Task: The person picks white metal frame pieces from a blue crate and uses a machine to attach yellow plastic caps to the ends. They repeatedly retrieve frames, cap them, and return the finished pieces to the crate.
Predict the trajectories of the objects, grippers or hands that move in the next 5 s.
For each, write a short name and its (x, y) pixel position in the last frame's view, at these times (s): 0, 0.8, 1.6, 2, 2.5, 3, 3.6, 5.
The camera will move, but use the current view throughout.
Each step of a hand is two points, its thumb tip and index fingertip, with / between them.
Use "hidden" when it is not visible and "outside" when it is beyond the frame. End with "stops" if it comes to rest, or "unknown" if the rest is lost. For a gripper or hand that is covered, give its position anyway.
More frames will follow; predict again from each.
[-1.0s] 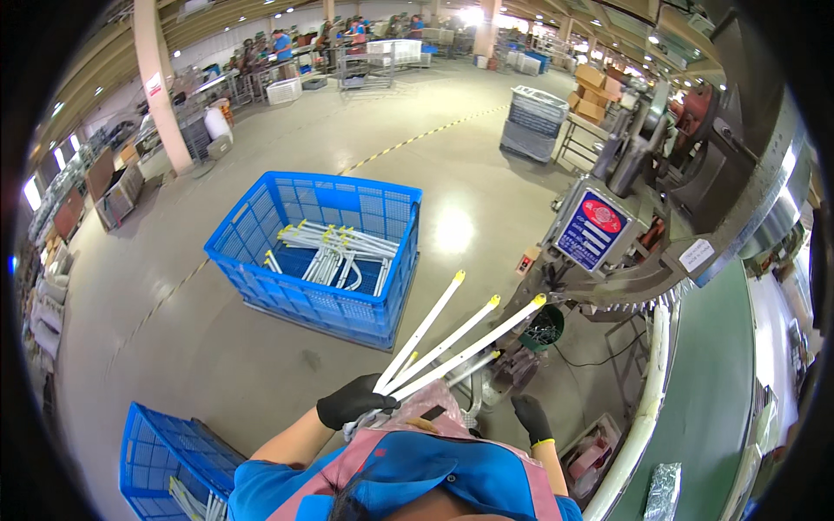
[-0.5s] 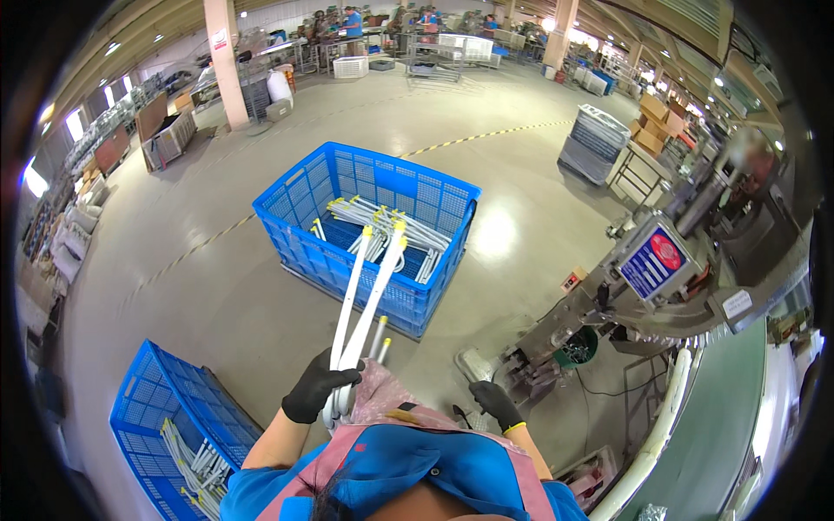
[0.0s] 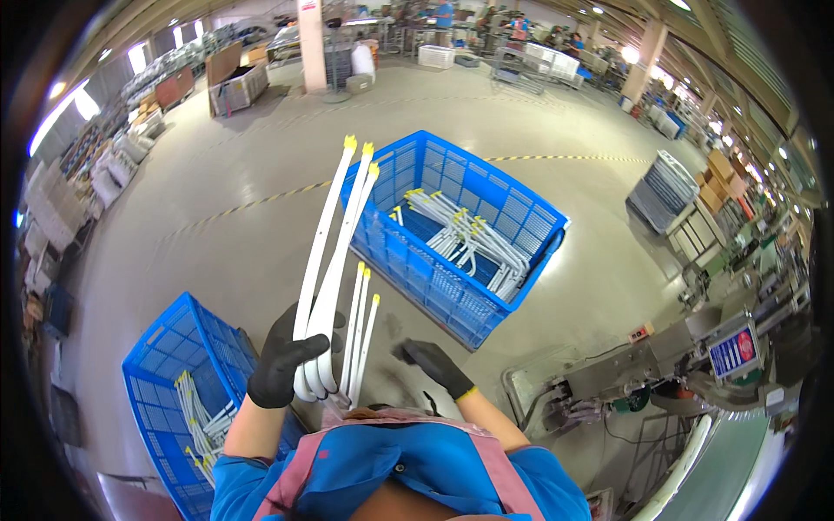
bundle of white U-shaped metal frames with yellow caps: (322, 326) (196, 470) (176, 487) (189, 415) (203, 418) hidden hidden hidden
left hand: (328, 346)/(334, 312) (120, 506)/(115, 479) outside/(148, 507) (178, 466)/(186, 469) (273, 427)/(275, 428) (329, 341)/(331, 342) (428, 265)/(427, 266) (484, 334)/(483, 334)
right hand: (407, 348)/(394, 351) (304, 426)/(301, 433) (225, 456)/(227, 448) (212, 402)/(206, 383) (372, 383)/(380, 378) (443, 340)/(448, 346) (514, 322)/(532, 327) (512, 310)/(514, 319)

